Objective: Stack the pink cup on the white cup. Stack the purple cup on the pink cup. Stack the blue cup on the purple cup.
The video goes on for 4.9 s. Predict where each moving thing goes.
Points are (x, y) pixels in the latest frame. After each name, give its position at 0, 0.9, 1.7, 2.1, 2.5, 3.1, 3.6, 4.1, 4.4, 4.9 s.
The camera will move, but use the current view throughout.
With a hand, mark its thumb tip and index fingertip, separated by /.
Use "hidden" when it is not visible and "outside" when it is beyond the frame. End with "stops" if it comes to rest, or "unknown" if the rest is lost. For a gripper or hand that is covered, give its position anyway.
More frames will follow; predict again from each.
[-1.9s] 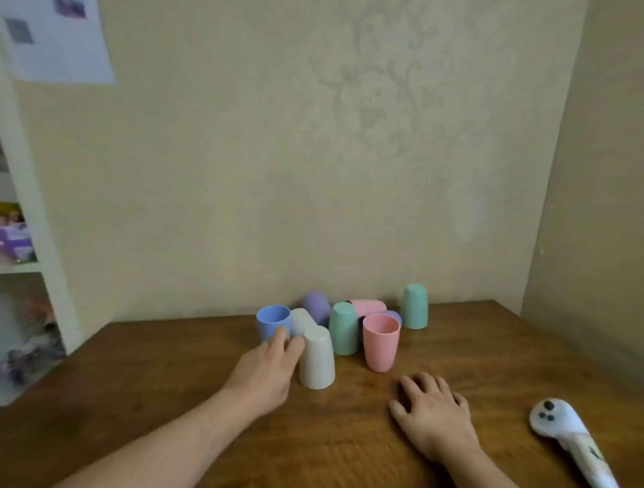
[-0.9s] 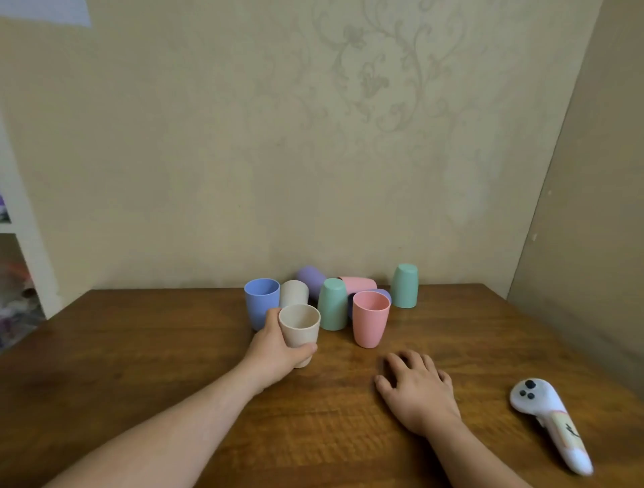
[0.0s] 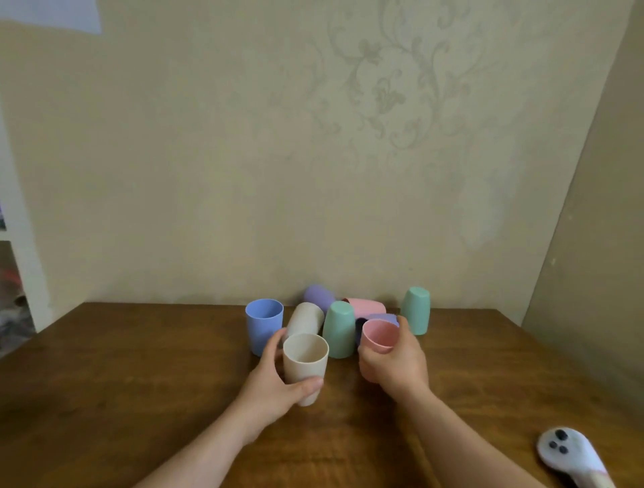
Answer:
white plastic cup: (305, 367) (306, 365) (310, 368) (310, 367) (310, 367) (310, 369) (335, 373) stops
pink plastic cup: (379, 340) (312, 325) (314, 334) (312, 333) (314, 334) (309, 341) (338, 342) (332, 342) (337, 342) (338, 341)
purple plastic cup: (380, 318) (380, 318) (384, 349) (390, 336) (385, 343) (318, 308) (339, 312) (332, 310) (339, 310) (341, 317)
blue plastic cup: (265, 325) (265, 325) (265, 325) (265, 325) (265, 325) (265, 325) (265, 325) (270, 323) (255, 314) (335, 274)
left hand: (323, 386)/(291, 325) (331, 373)/(328, 347) (337, 374)/(314, 344) (338, 374)/(313, 344) (336, 368)/(302, 323) (336, 364)/(309, 323) (340, 406)/(323, 339) (285, 338)/(255, 287) (270, 315)/(239, 299) (350, 285)/(330, 256)
right hand: (361, 345)/(384, 322) (294, 337)/(310, 303) (400, 368)/(382, 325) (377, 344)/(400, 318) (378, 330)/(395, 325) (302, 320)/(324, 290) (323, 368)/(333, 328) (314, 377)/(334, 342) (320, 373)/(341, 341) (319, 375)/(340, 343)

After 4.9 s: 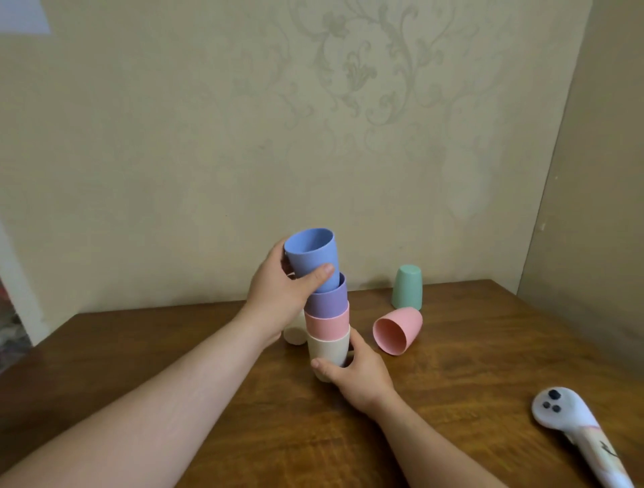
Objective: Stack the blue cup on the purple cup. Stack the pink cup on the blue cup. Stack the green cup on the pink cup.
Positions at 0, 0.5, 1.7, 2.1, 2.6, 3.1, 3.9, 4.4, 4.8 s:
white plastic cup: (328, 355) (334, 354) (319, 365) (319, 365) (325, 368) (340, 350) (331, 360) (299, 381) (289, 376)
pink plastic cup: (327, 326) (340, 330) (326, 332) (326, 332) (320, 328) (335, 316) (325, 326) (295, 348) (287, 345)
purple plastic cup: (327, 302) (327, 302) (316, 300) (316, 300) (319, 308) (334, 294) (324, 302) (293, 323) (288, 321)
blue plastic cup: (313, 259) (325, 270) (314, 272) (314, 272) (316, 282) (334, 270) (324, 276) (293, 293) (279, 288)
pink plastic cup: (397, 330) (397, 330) (400, 341) (374, 220) (311, 248) (335, 238) (324, 244) (292, 257) (277, 259)
green plastic cup: (408, 287) (408, 287) (408, 287) (408, 287) (408, 287) (402, 292) (388, 334) (373, 340) (374, 344)
left hand: (332, 269)/(310, 242) (351, 308)/(321, 273) (349, 297)/(311, 256) (334, 295)/(306, 258) (349, 320)/(315, 284) (360, 327)/(335, 301) (356, 339)/(327, 307) (328, 373)/(279, 323) (324, 277)/(268, 233)
right hand: (310, 361)/(330, 328) (314, 371)/(331, 329) (379, 354)/(403, 333) (363, 218)/(391, 204) (300, 275)/(308, 248) (397, 284)/(395, 259) (384, 353)/(398, 309) (357, 369)/(392, 305) (355, 363)/(392, 313)

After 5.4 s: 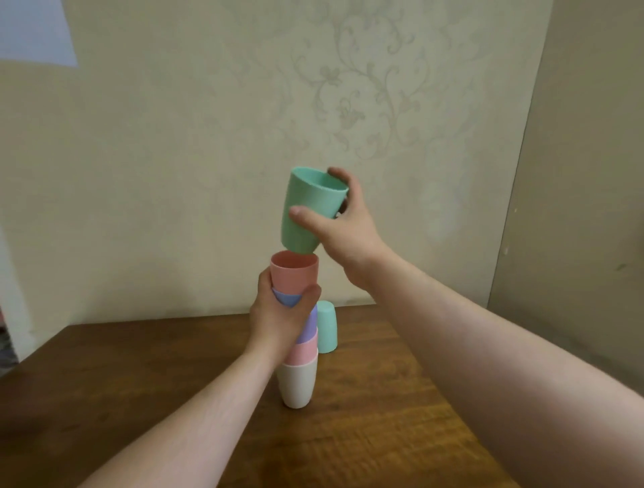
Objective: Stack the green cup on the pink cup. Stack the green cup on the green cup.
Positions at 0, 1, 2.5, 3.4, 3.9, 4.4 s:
green plastic cup: (310, 208) (273, 242) stops
green plastic cup: (326, 327) (317, 328) (336, 350) (301, 172) (270, 213) (276, 214)
white plastic cup: (313, 318) (313, 318) (313, 318) (313, 318) (313, 318) (329, 321)
left hand: (316, 285)/(284, 268) (303, 307)/(278, 285) (299, 290)/(258, 251) (295, 248)/(270, 248) (299, 269)/(272, 249) (296, 274)/(269, 253)
right hand: (292, 214)/(326, 176) (316, 342)/(316, 304) (321, 362)/(347, 321) (287, 170)/(323, 148) (267, 215)/(291, 189) (328, 317)/(332, 290)

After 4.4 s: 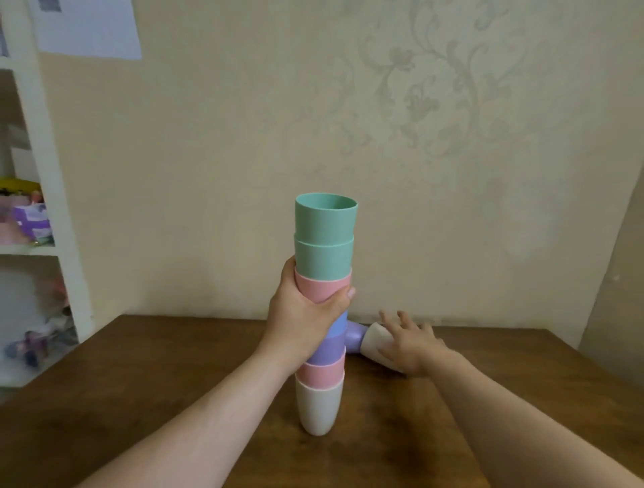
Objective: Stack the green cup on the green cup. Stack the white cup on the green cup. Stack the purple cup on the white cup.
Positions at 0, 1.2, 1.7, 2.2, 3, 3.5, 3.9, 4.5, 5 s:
white plastic cup: (319, 409) (319, 409) (319, 409) (319, 409) (319, 409) (331, 411) (389, 412) (418, 384) (381, 399)
pink plastic cup: (320, 374) (320, 374) (320, 374) (320, 374) (320, 374) (329, 375) (391, 365) (422, 345) (385, 359)
purple plastic cup: (327, 350) (327, 350) (327, 350) (327, 350) (327, 350) (330, 345) (391, 343) (422, 327) (385, 339)
blue plastic cup: (336, 325) (336, 325) (336, 325) (336, 325) (336, 325) (331, 319) (396, 317) (427, 302) (388, 312)
pink plastic cup: (323, 288) (323, 288) (323, 288) (323, 288) (323, 288) (329, 295) (400, 289) (430, 277) (390, 286)
green plastic cup: (324, 259) (324, 259) (324, 259) (324, 259) (324, 259) (334, 258) (401, 259) (430, 249) (390, 257)
green plastic cup: (326, 218) (326, 218) (326, 218) (326, 218) (326, 218) (334, 224) (405, 224) (441, 219) (400, 223)
white plastic cup: (381, 346) (410, 384) (448, 267) (371, 134) (336, 178) (336, 183) (417, 187) (457, 186) (411, 183)
purple plastic cup: (355, 337) (355, 337) (355, 337) (355, 337) (355, 337) (355, 337) (355, 337) (391, 340) (312, 380)
left hand: (350, 292)/(318, 263) (363, 264)/(313, 226) (361, 256)/(332, 236) (359, 258)/(332, 237) (358, 260)/(341, 243) (356, 387)/(337, 346) (404, 402)/(399, 359) (363, 352)/(372, 326) (313, 419)/(303, 364)
right hand: (379, 340)/(386, 308) (384, 393)/(422, 347) (415, 257)/(460, 238) (346, 147)/(397, 118) (318, 199)/(354, 156) (311, 278)/(337, 229) (362, 370)/(388, 337) (394, 350)/(419, 322) (357, 367)/(384, 331)

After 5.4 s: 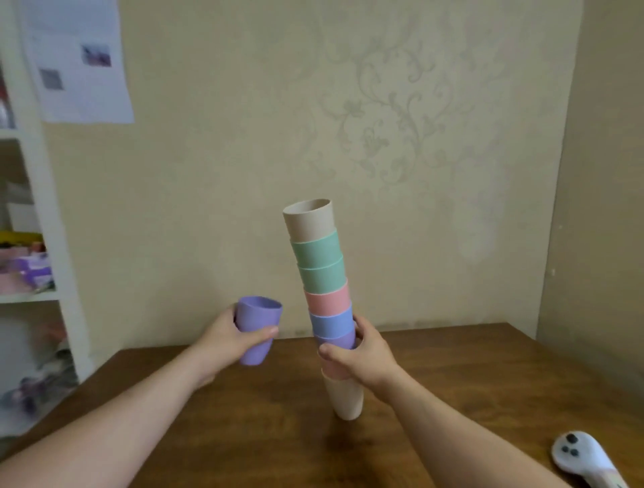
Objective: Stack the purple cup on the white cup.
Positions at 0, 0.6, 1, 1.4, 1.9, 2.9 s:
white plastic cup: (345, 397) (351, 399) (351, 399) (351, 399) (344, 387) (329, 354)
pink plastic cup: (338, 369) (346, 368) (346, 368) (346, 368) (341, 362) (328, 332)
purple plastic cup: (336, 343) (350, 342) (350, 342) (350, 342) (340, 342) (327, 315)
blue plastic cup: (332, 324) (349, 322) (349, 322) (349, 322) (339, 321) (328, 296)
pink plastic cup: (328, 301) (349, 299) (349, 299) (349, 299) (338, 299) (328, 276)
green plastic cup: (323, 278) (348, 275) (348, 275) (348, 275) (336, 276) (327, 254)
green plastic cup: (317, 252) (354, 247) (354, 247) (354, 247) (336, 248) (326, 232)
white plastic cup: (309, 220) (353, 217) (353, 217) (353, 217) (336, 219) (324, 210)
purple plastic cup: (258, 328) (333, 165) (346, 187) (347, 187) (332, 187) (324, 183)
left hand: (274, 336)/(260, 317) (350, 164)/(325, 156) (364, 190)/(335, 183) (368, 207)/(344, 191) (336, 388)/(327, 356) (328, 354)/(314, 331)
right hand: (319, 352)/(341, 314) (331, 350)/(346, 319) (333, 350)/(347, 318) (333, 348)/(349, 317) (345, 402)/(343, 362) (330, 362)/(336, 338)

